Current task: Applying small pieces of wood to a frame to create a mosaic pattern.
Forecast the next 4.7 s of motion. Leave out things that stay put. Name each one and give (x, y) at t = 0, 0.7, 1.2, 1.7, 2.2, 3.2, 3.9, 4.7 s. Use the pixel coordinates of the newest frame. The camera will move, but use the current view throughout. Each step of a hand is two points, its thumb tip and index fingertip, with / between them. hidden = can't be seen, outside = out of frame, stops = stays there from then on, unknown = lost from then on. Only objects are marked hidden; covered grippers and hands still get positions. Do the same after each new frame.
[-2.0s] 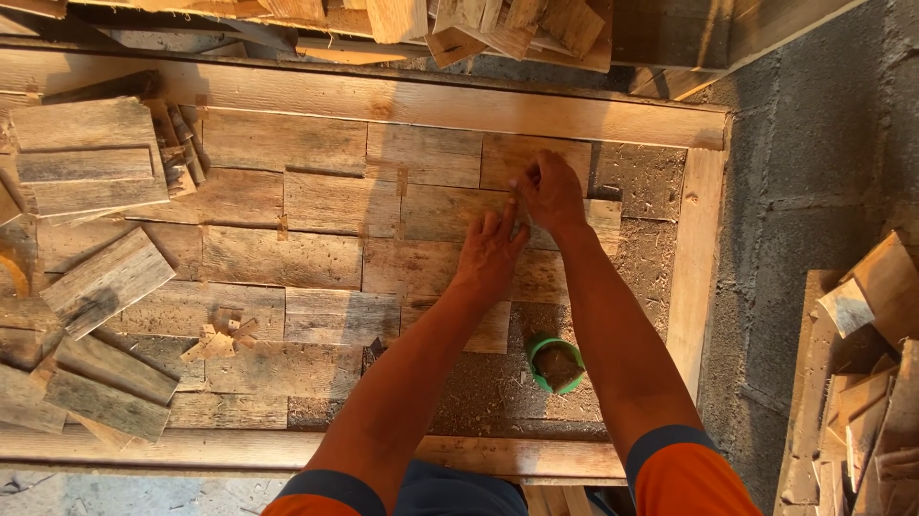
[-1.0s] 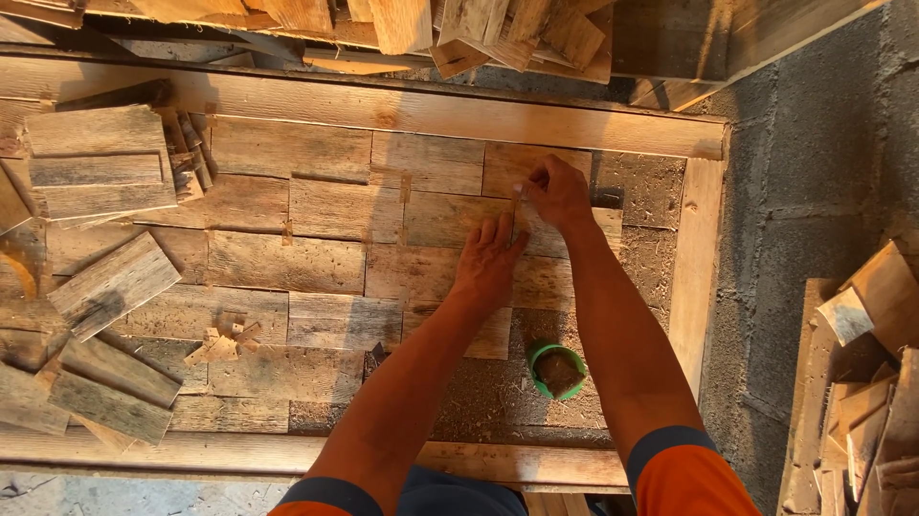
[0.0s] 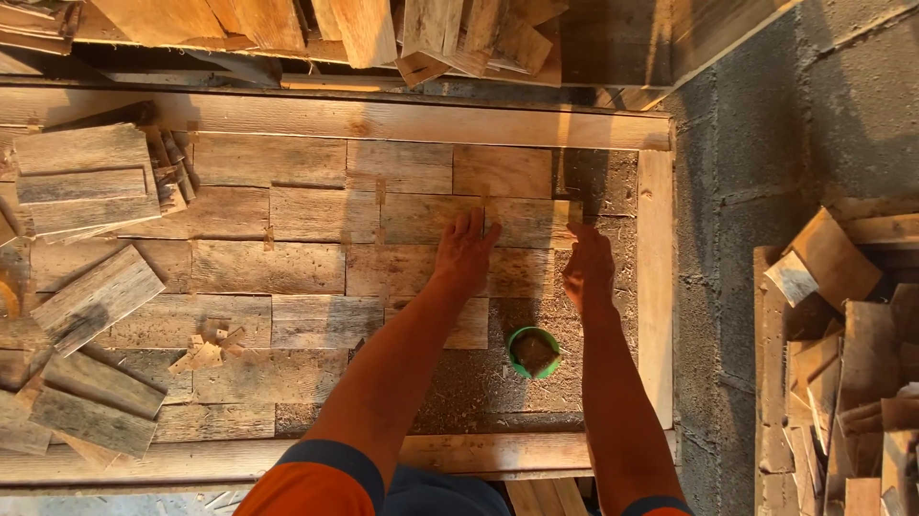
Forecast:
short strip of brown paper tape: hidden hidden hidden (163, 396) (179, 384) (358, 471) (541, 400) (555, 392)
left hand: (474, 262)/(496, 223) (409, 357)/(402, 337) (216, 456)/(209, 454) (144, 406)/(153, 403) (166, 388)/(163, 387) (330, 499)/(328, 493) (494, 415)/(491, 397) (546, 377)/(507, 351)
right hand: (582, 235)/(580, 225) (569, 387)/(574, 378) (475, 437)/(480, 419) (342, 486)/(346, 468) (303, 497)/(306, 478) (391, 462)/(387, 451) (551, 408)/(558, 403) (566, 400)/(586, 402)

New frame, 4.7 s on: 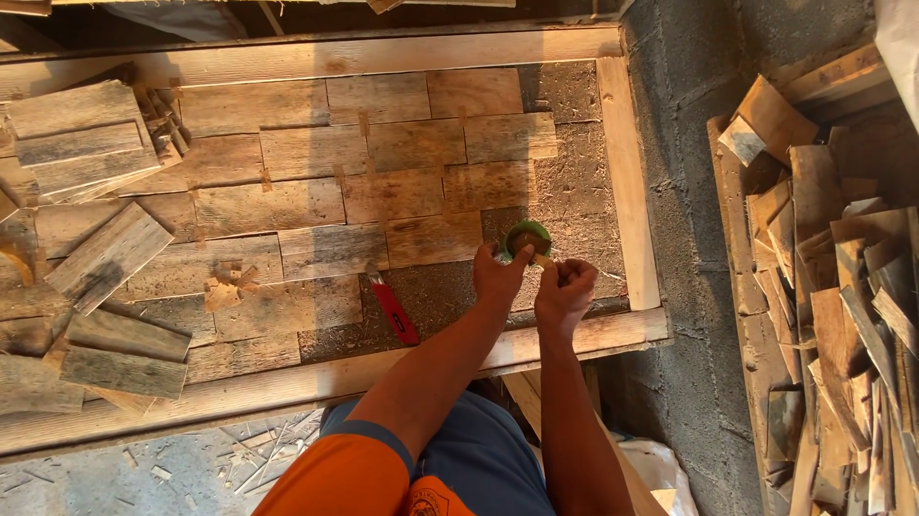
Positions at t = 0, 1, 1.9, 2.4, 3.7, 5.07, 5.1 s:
short strip of brown paper tape: (541, 261) (539, 254) (477, 245) (362, 242) (254, 145) (244, 141) (243, 141)
left hand: (531, 247)/(495, 243) (525, 255)/(517, 242) (471, 244)/(470, 242) (351, 248)/(349, 244) (257, 181)/(239, 149) (247, 179)/(238, 150) (247, 179)/(238, 150)
right hand: (551, 263)/(568, 262) (559, 257)/(570, 250) (472, 245)/(486, 234) (355, 242)/(360, 244) (238, 125)/(243, 126) (225, 123)/(232, 110) (224, 120)/(232, 108)

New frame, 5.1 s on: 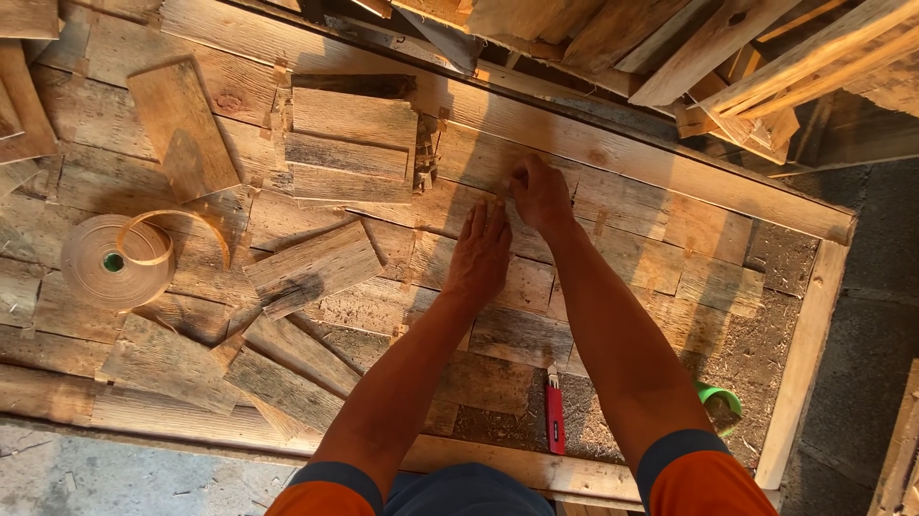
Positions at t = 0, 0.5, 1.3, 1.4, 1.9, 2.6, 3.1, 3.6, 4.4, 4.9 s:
left hand: (502, 249)/(505, 215) (508, 253)/(502, 214) (501, 255)/(502, 213) (504, 254)/(503, 214) (504, 238)/(504, 218) (349, 399)/(345, 397) (423, 366)/(423, 361) (438, 346)/(432, 344) (437, 336)/(434, 341) (429, 338)/(428, 338)
right hand: (506, 180)/(517, 170) (502, 178)/(518, 173) (501, 201)/(515, 178) (513, 202)/(515, 177) (544, 359)/(547, 349) (517, 440)/(519, 423) (497, 482)/(499, 466) (509, 497)/(508, 481) (511, 488)/(511, 472) (527, 471)/(528, 455)

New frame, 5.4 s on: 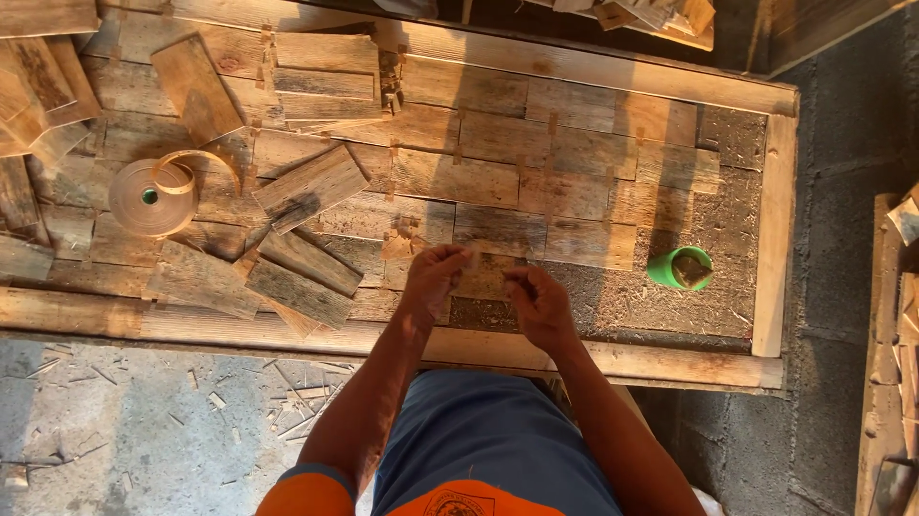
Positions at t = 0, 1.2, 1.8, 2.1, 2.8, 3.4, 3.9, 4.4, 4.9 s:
short strip of brown paper tape: (474, 261) (665, 275) (674, 274) (669, 278) (671, 272) (664, 272) (674, 247) (660, 192) (620, 176)
left hand: (468, 254)/(470, 256) (667, 277)/(667, 266) (680, 264)/(639, 256) (672, 264)/(631, 256) (674, 269)/(664, 251) (663, 269)/(657, 253) (663, 242)/(660, 239) (641, 217)/(631, 210) (621, 216)/(629, 195)
right hand: (508, 286)/(505, 278) (679, 286)/(678, 284) (681, 270)/(693, 272) (685, 280)/(701, 280) (687, 278)/(702, 274) (679, 268)/(699, 266) (703, 239)/(709, 235) (676, 184)/(679, 184) (629, 163)/(631, 164)

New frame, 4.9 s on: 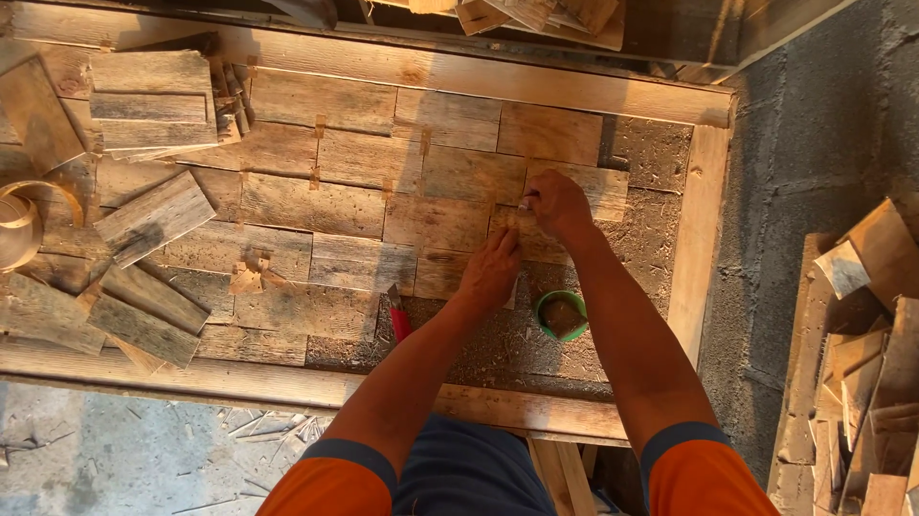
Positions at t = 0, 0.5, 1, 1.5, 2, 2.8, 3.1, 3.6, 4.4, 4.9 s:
left hand: (508, 267)/(518, 242) (518, 251)/(525, 225) (521, 259)/(523, 223) (517, 263)/(521, 224) (524, 274)/(520, 225) (528, 289)/(521, 233) (507, 308)/(502, 266) (367, 385)/(359, 364) (310, 425)/(297, 414) (331, 423)/(336, 433)
right hand: (524, 201)/(530, 200) (523, 197)/(530, 195) (520, 194)/(535, 191) (520, 197)/(536, 194) (518, 196)/(535, 192) (519, 211)/(535, 195) (515, 223)/(534, 192) (594, 202)/(633, 181) (604, 221)/(644, 189) (659, 297)/(682, 291)

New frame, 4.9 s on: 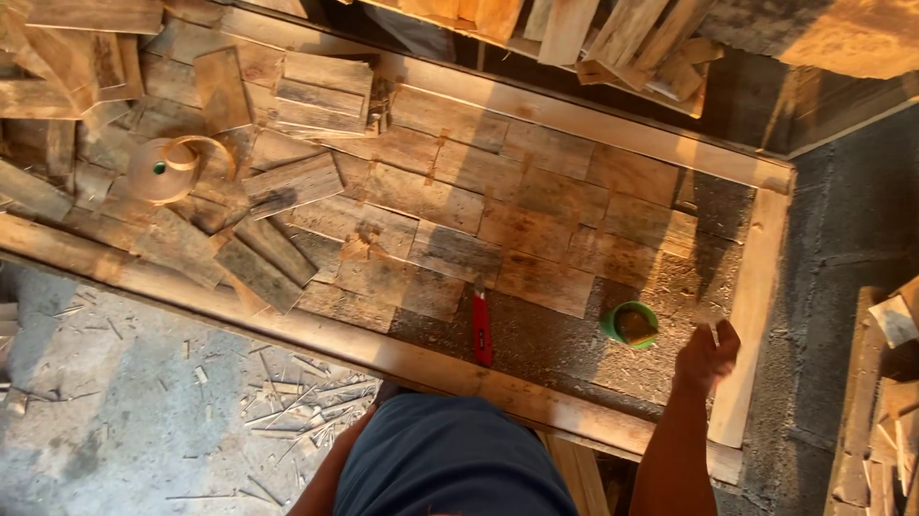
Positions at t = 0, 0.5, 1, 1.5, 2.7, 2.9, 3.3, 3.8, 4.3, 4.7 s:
left hand: (370, 402)/(369, 416) (375, 389)/(369, 384) (434, 275)/(435, 243) (449, 273)/(443, 224) (431, 255)/(430, 230) (432, 260)/(433, 233) (429, 265)/(432, 232) stops
right hand: (704, 324)/(723, 323) (596, 397)/(609, 390) (490, 381)/(506, 360) (485, 382)/(504, 359) (484, 350)/(505, 328) (484, 350)/(502, 326) (484, 351)/(500, 326) (483, 352)/(500, 325) (485, 358)/(499, 335) (478, 359)/(492, 335)

